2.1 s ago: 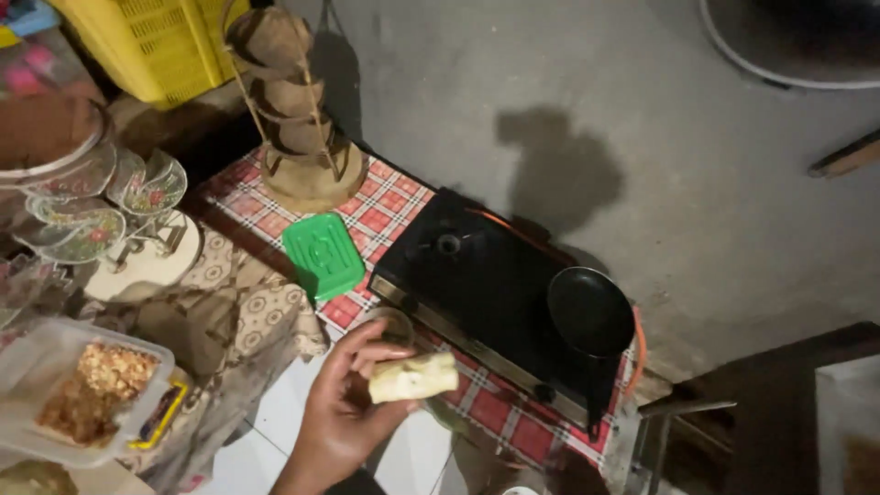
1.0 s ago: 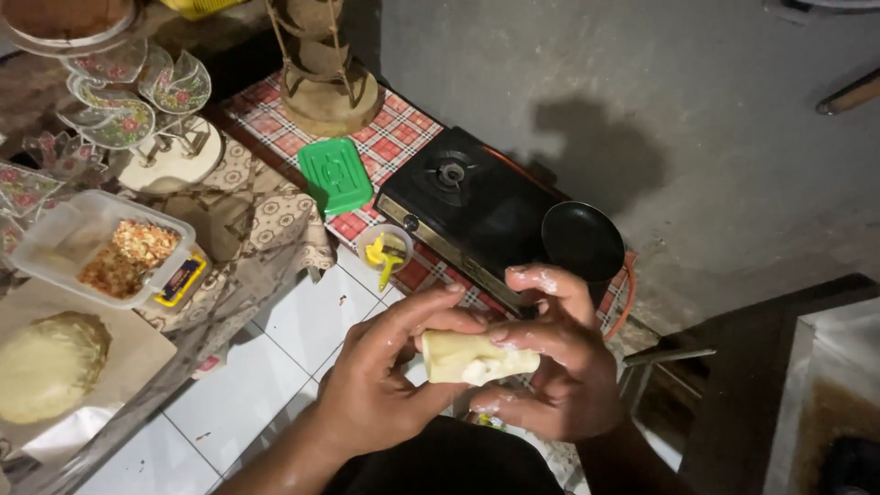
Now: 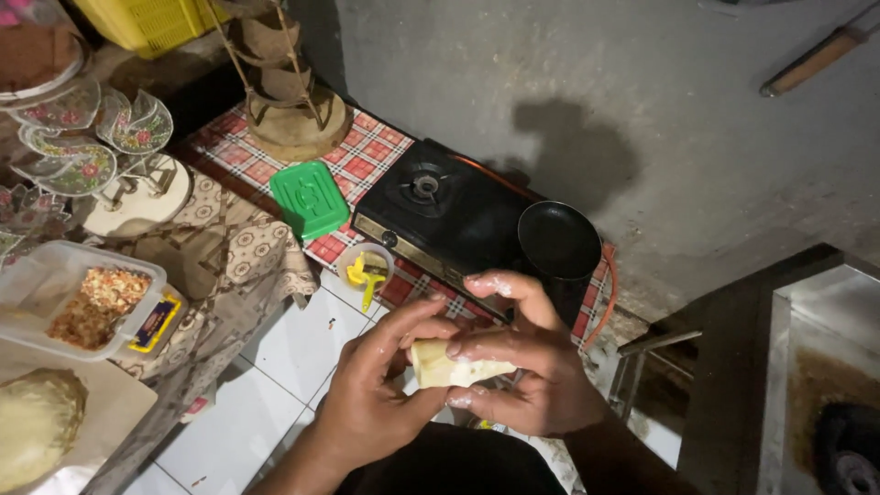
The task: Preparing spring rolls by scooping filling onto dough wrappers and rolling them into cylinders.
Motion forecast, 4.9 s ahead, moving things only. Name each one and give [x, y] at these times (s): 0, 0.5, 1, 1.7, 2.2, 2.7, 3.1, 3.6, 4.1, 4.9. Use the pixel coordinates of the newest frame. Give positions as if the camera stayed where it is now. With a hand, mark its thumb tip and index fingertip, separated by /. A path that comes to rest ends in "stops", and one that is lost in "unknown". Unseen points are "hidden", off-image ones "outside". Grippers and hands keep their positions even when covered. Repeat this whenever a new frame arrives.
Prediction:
rolled spring roll: [462, 363] [456, 358] [455, 347] [444, 345] [438, 341] [438, 342] [435, 343] [434, 340] [436, 340] [491, 393]
left hand: [455, 384]/[441, 304] [463, 383]/[438, 302] [459, 377]/[425, 281] [453, 369]/[416, 277] [447, 367]/[405, 274] [445, 370]/[403, 276] [442, 369]/[400, 276] [441, 366]/[399, 280] [440, 366]/[398, 279] [485, 420]/[508, 325]
right hand: [456, 392]/[456, 356] [473, 376]/[472, 368] [490, 365]/[481, 328] [464, 404]/[458, 320] [465, 391]/[460, 330] [466, 394]/[463, 333] [471, 391]/[469, 327] [480, 384]/[483, 316] [490, 385]/[492, 323] [499, 377]/[472, 352]

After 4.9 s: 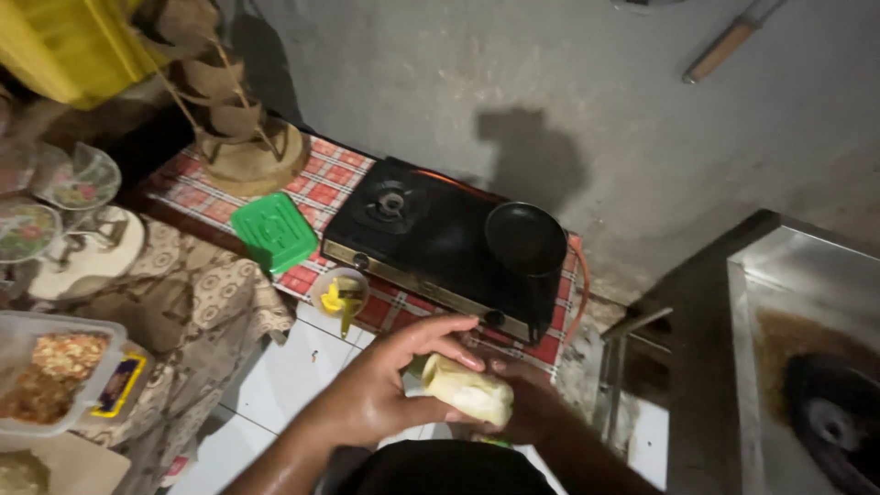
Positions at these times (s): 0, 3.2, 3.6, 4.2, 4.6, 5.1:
thin round dough wrapper: [21, 476] [21, 476] [21, 476] [21, 476] outside outside

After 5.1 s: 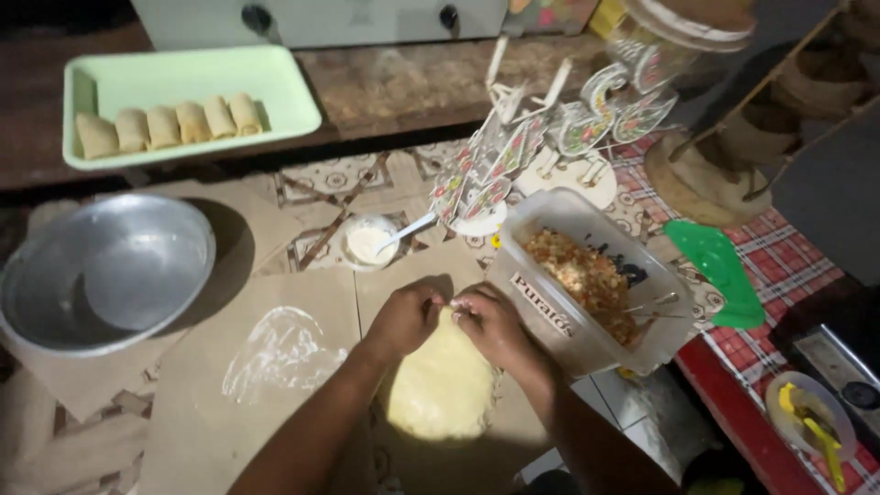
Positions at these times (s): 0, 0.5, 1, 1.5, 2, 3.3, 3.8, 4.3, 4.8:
thin round dough wrapper: [440, 375] [447, 373] [448, 369] [455, 376] [449, 377] [441, 294] [328, 400] [268, 470] [280, 451]
left hand: [447, 299]/[445, 301] [452, 364]/[450, 358] [472, 427]/[469, 416] [469, 447]/[459, 442] [460, 417]/[452, 425] [410, 269]/[419, 264] [259, 378]/[269, 381] [227, 403]/[238, 393] [236, 401]/[238, 388]
right hand: [457, 315]/[454, 304] [515, 365]/[520, 380] [551, 479]/[545, 455] outside outside [491, 260]/[487, 264] [416, 352]/[409, 338] [301, 403]/[294, 392] [348, 376]/[335, 365]

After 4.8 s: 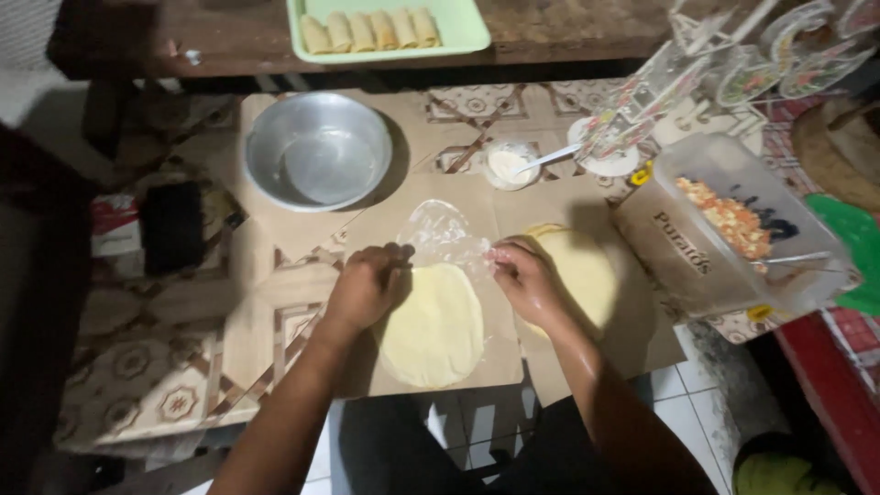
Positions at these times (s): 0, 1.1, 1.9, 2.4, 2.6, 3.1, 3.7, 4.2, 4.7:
metal spoon: hidden hidden [698, 155] [710, 159] [713, 160] [717, 129] [587, 143] [501, 260] [429, 358]
metal spoon: [795, 258] [795, 258] [691, 262] [665, 272] [677, 266] [744, 207] [679, 219] [460, 320] [460, 325]
left hand: [408, 270]/[406, 262] [622, 206]/[636, 190] [705, 157]/[701, 159] [718, 159]/[715, 161] [722, 160]/[720, 161] [702, 130]/[709, 132] [571, 143]/[578, 136] [345, 383]/[373, 367] [414, 405]/[437, 381]
right hand: [496, 267]/[488, 256] [807, 295]/[805, 268] [726, 255]/[718, 261] [674, 287]/[670, 291] [689, 282]/[685, 284] [767, 216]/[754, 213] [707, 225]/[697, 227] [496, 336]/[468, 318] [486, 341]/[463, 319]

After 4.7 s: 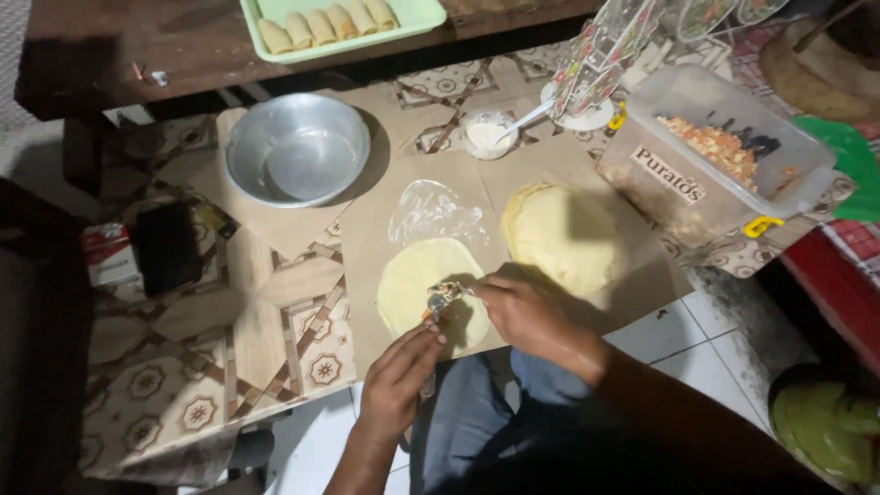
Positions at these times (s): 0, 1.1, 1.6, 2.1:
metal spoon: [461, 290] hidden hidden [690, 128]
right hand: [490, 301]/[462, 283] [694, 148]/[685, 145] [639, 147]/[633, 153] [715, 135]/[698, 136]

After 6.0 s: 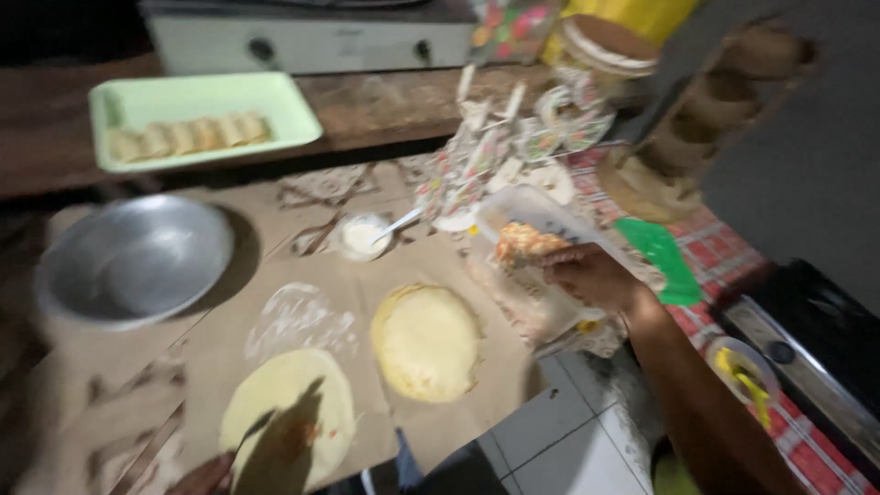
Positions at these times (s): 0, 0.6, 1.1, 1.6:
metal spoon: [245, 439] [221, 473] [268, 439] [271, 441]
metal spoon: [536, 258] [321, 405] [335, 402] [313, 393]
left hand: [223, 454]/[228, 456] outside/[222, 489] outside/[282, 458] outside/[281, 463]
right hand: [547, 274]/[530, 262] [349, 402]/[327, 394] [363, 403]/[344, 395] [338, 398]/[322, 392]

